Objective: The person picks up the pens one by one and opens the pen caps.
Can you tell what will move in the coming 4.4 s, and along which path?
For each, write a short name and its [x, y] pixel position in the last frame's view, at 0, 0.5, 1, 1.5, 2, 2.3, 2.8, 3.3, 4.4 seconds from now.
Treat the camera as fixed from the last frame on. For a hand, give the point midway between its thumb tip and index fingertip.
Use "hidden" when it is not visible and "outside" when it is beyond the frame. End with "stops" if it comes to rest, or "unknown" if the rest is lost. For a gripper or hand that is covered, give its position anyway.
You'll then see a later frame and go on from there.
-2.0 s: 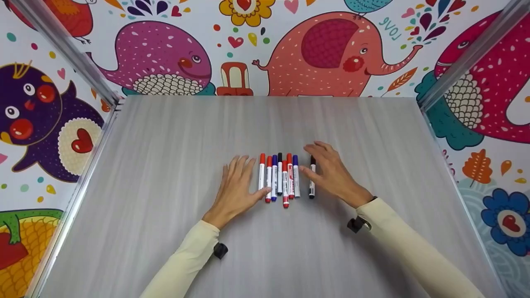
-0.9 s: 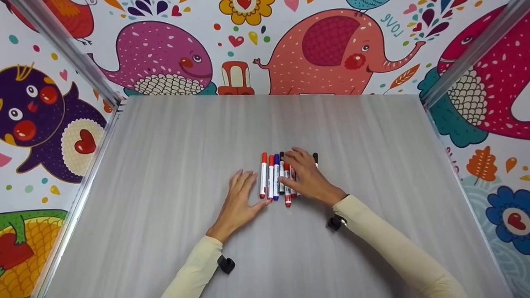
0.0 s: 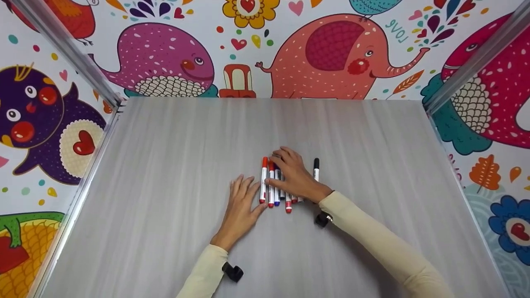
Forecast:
white marker with red end: [263, 183] [263, 183] [263, 183] [266, 183] [274, 185] [281, 188] [284, 185] [280, 181] [292, 184]
red marker cap: [265, 162] [265, 162] [265, 162] [266, 160] [272, 161] [280, 161] [293, 162] [304, 170] hidden
left hand: [264, 197] [263, 198] [263, 198] [265, 195] [274, 196] [281, 194] [287, 191] [290, 186] [301, 191]
right hand: [267, 173] [264, 173] [264, 172] [264, 169] [269, 167] [277, 166] [289, 168] [295, 177] [302, 192]

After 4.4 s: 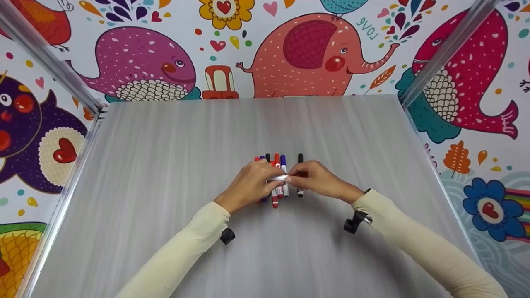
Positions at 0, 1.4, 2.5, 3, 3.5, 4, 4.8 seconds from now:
white marker with red end: [277, 179] [278, 176] [280, 177] [281, 178] [282, 178] [263, 171] [245, 164]
left hand: [285, 184] [285, 182] [287, 182] [287, 182] [288, 184] [272, 176] [252, 169]
right hand: [286, 185] [283, 181] [284, 184] [285, 185] [285, 186] [305, 170] [311, 168]

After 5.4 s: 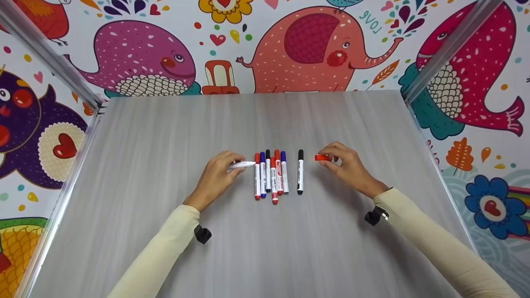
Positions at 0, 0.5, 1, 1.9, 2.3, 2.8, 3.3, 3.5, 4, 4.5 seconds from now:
white marker with red end: [239, 166] [234, 167] [229, 168] [228, 167] [229, 166] [228, 166] [227, 166] [227, 167] [224, 167] [221, 167]
left hand: [245, 168] [237, 171] [233, 172] [232, 171] [232, 170] [231, 170] [231, 170] [230, 170] [227, 171] [225, 172]

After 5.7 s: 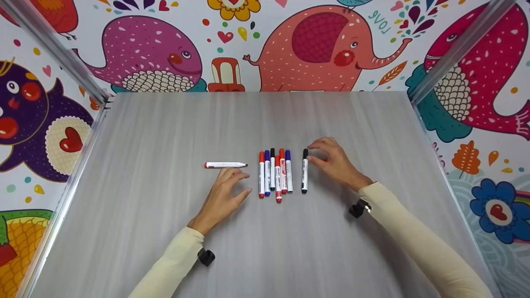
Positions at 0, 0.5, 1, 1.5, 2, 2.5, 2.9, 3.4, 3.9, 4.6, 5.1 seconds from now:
left hand: [250, 187] [253, 192] [259, 193] [260, 194] [262, 193] [265, 191] stops
right hand: [307, 158] [296, 159] [288, 163] [277, 165] [271, 165] [267, 165] [264, 164] [261, 162] [260, 163] [260, 163] [265, 160]

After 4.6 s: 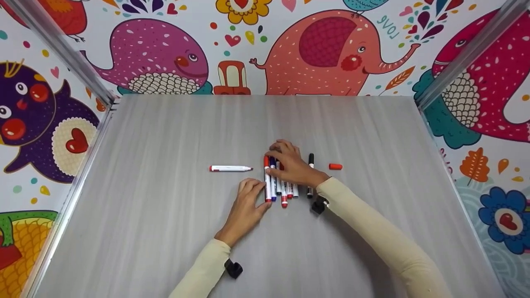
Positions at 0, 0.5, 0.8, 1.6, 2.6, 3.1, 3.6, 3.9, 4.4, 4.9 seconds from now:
white marker with red end: [267, 181] [273, 184] [280, 191] [291, 197] [282, 198] [283, 190] [290, 192] [290, 193] [286, 194] [286, 192]
red marker cap: [267, 161] [273, 159] [281, 163] [292, 170] [301, 175] [305, 185] [306, 192] [305, 193] [309, 189] [313, 185]
left hand: [268, 197] [271, 194] [280, 200] [292, 203] [290, 197] stops
right hand: [265, 167] [271, 165] [278, 168] [289, 176] [292, 180] [296, 191] [296, 198] stops

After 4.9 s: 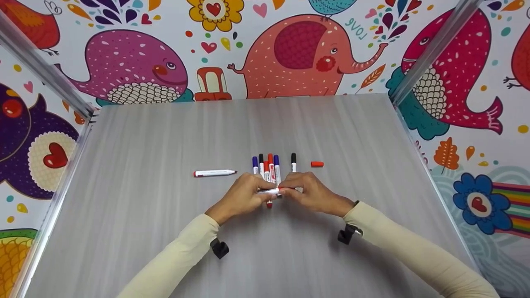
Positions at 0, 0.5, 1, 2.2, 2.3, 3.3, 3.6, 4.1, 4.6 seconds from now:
white marker with red end: [268, 191] [255, 183] [247, 187] [222, 185] [222, 185] [221, 183] stops
red marker cap: [295, 183] [298, 179] [301, 181] [320, 172] stops
left hand: [277, 196] [263, 188] [252, 193] [224, 190] [224, 190] [221, 187] stops
right hand: [277, 197] [291, 187] [295, 189] [315, 178] stops

